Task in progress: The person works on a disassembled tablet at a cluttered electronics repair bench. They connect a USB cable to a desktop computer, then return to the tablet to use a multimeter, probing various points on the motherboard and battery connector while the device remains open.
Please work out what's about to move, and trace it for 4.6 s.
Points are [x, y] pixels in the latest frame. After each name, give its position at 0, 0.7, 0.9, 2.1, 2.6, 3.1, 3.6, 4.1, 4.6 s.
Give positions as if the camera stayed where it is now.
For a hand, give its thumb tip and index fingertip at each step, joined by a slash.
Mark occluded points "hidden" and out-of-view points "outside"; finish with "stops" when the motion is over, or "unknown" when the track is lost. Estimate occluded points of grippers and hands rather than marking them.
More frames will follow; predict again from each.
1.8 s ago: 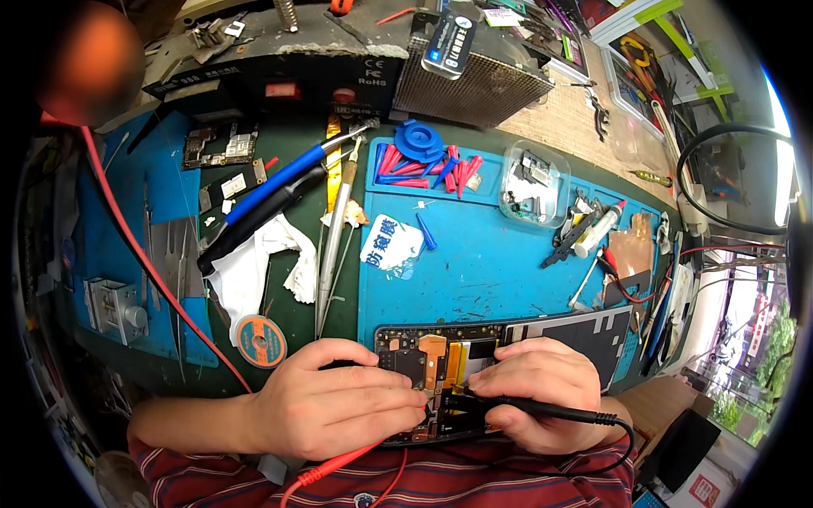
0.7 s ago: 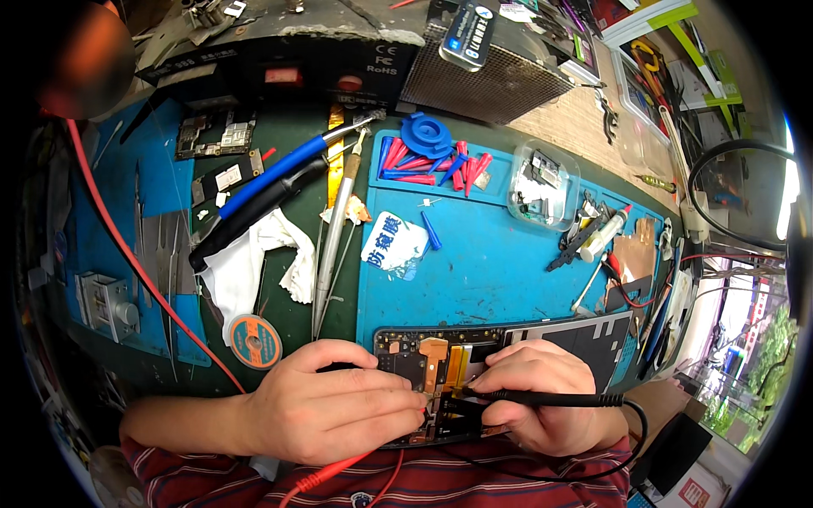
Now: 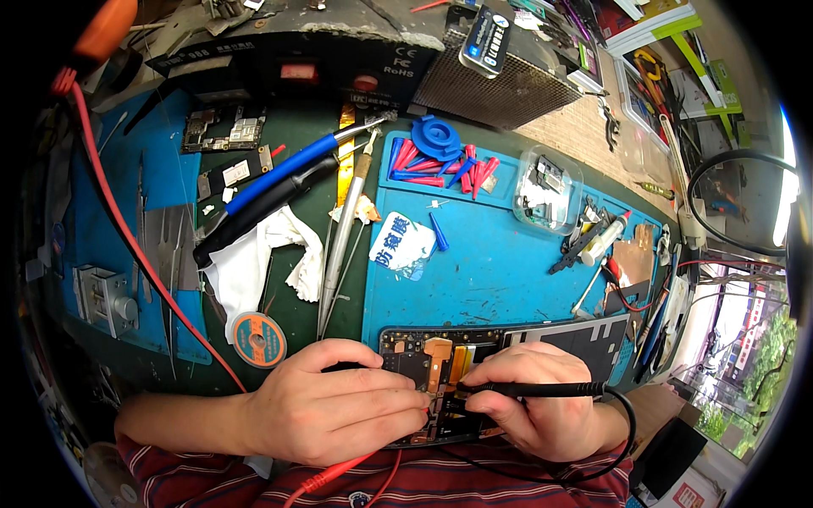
red multimeter probe: [347, 466] [374, 429] [373, 410] [374, 388] [373, 390] [371, 391] stops
black multimeter probe: [533, 390] [523, 347] [516, 309] [492, 289] [489, 283] [491, 277] [486, 281] [486, 275] [484, 271]
left hand: [397, 421]/[417, 415] [397, 415]/[427, 400] [412, 415]/[424, 403] [411, 398]/[427, 388] [411, 400]/[427, 391] stops
right hand: [457, 409]/[472, 379] [465, 377]/[474, 362] [467, 345]/[475, 338] [448, 334]/[466, 328] [449, 327]/[464, 326] [447, 324]/[470, 326] [441, 320]/[482, 335] stops

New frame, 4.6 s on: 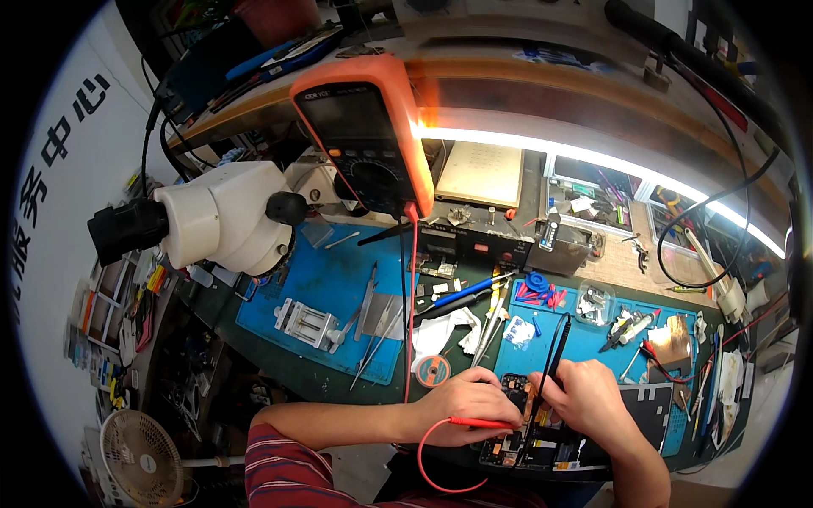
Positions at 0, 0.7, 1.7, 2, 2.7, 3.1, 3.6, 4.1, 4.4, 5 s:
red multimeter probe: [481, 423] [468, 429] [474, 424] [471, 427] [471, 426] [473, 423] [473, 424] [471, 424] [446, 435] [475, 447]
black multimeter probe: [559, 352] [550, 358] [551, 352] [548, 355] [591, 452] [577, 457] [576, 456] [575, 456] [573, 457] [570, 462]
left hand: [507, 434]/[517, 425] [501, 434]/[511, 424] [505, 434]/[512, 423] [501, 434]/[512, 423] [504, 433]/[513, 425] [504, 432]/[513, 424] [503, 432]/[514, 423] [502, 432]/[513, 424] [494, 424]/[512, 423] [488, 425]/[527, 413]
right hand: [532, 379]/[560, 397] [526, 377]/[553, 395] [526, 375]/[555, 388] [526, 378]/[552, 392] [552, 447]/[553, 436] [549, 439]/[553, 430] stops

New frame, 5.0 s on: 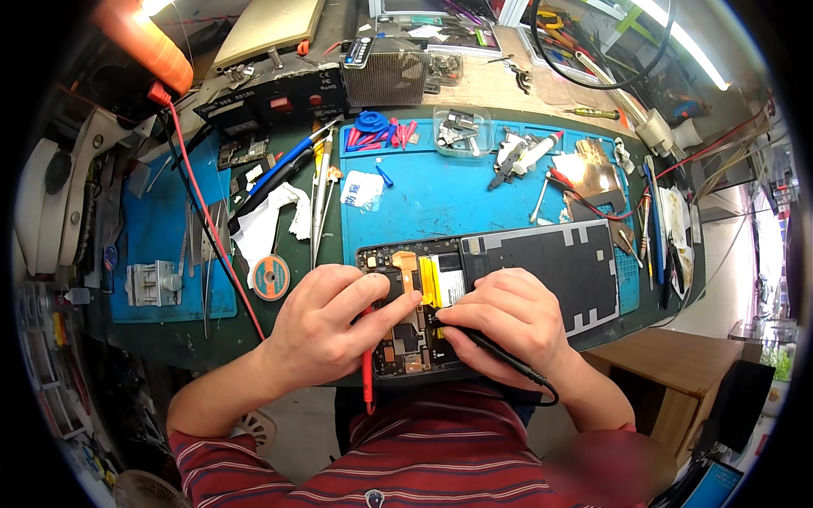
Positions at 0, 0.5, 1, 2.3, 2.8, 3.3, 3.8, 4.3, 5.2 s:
red multimeter probe: [367, 361] [363, 361] [366, 378] [365, 391] [362, 391] [317, 391] [332, 357] [340, 371] [359, 361]
black multimeter probe: [500, 353] [516, 366] [492, 357] [531, 309] [482, 245] [473, 239] [445, 219] [434, 212] [439, 201]
left hand: [377, 326]/[415, 297] [390, 334]/[418, 303] [392, 348]/[417, 314] [404, 360]/[418, 315] [403, 352]/[415, 314] [390, 358]/[375, 330] [383, 330]/[390, 316] [393, 345]/[406, 322] [400, 339]/[409, 324]
right hand: [452, 329]/[453, 316] [469, 339]/[466, 331] [449, 357]/[439, 308] [463, 317]/[453, 280] [427, 282]/[435, 281] [421, 281]/[433, 280] [406, 268]/[452, 277] [402, 263]/[450, 274] [410, 262]/[432, 268]

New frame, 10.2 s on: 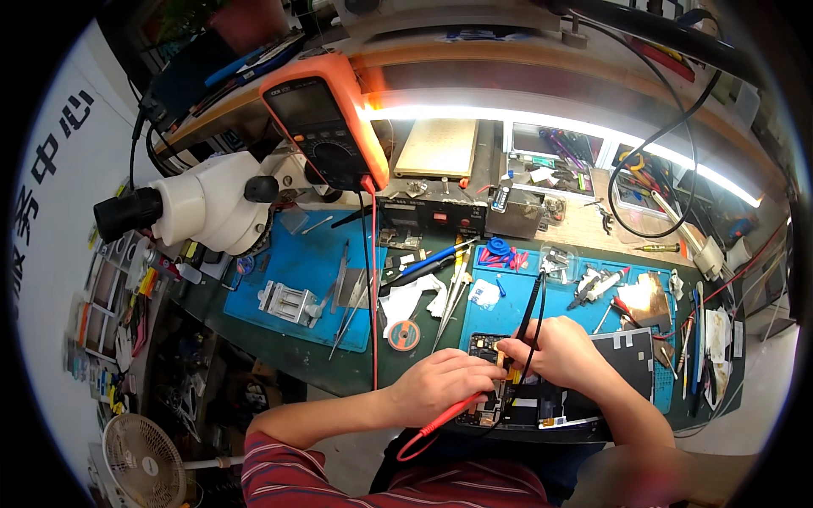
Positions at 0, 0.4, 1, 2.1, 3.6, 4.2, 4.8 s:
red multimeter probe: [451, 413] [453, 418] [476, 435] [485, 364] [471, 382] stops
black multimeter probe: [528, 312] [554, 307] [587, 322] [585, 320] [635, 345] [628, 344] [624, 351]
left hand: [479, 400]/[489, 388] [485, 382]/[500, 368] [490, 389]/[508, 374] [498, 338]/[508, 312] [488, 358]/[502, 344] [479, 353]/[493, 346] [482, 354]/[494, 344]
right hand: [500, 344]/[529, 363] [519, 330]/[522, 342] [553, 329]/[546, 334] [552, 331]/[547, 337] [611, 324]/[617, 310] [613, 332]/[622, 316] [611, 335]/[619, 319]

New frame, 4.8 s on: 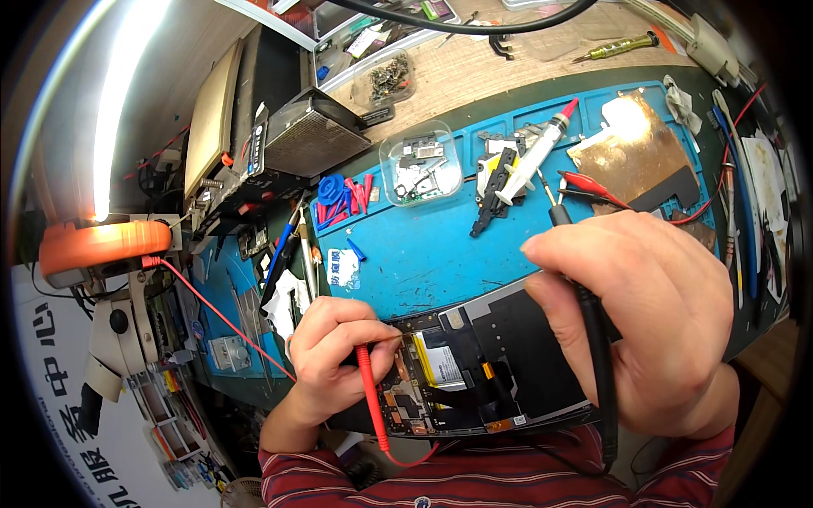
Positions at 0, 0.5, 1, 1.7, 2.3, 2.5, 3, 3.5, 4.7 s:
red multimeter probe: [371, 394] [372, 391] [374, 391] [374, 385] [366, 392] [365, 391] [359, 393] [359, 393] [352, 396]
black multimeter probe: [593, 324] [589, 324] [592, 324] [589, 316] [568, 344] [569, 357] [567, 362] [700, 252] [701, 315]
right hand: [563, 279]/[563, 254] [563, 276]/[560, 253] [550, 257]/[542, 236] [554, 254]/[548, 232] [533, 281]/[527, 248] [527, 289]/[531, 253] [552, 297]/[548, 239] [679, 307]/[682, 260] [692, 283]/[694, 249]

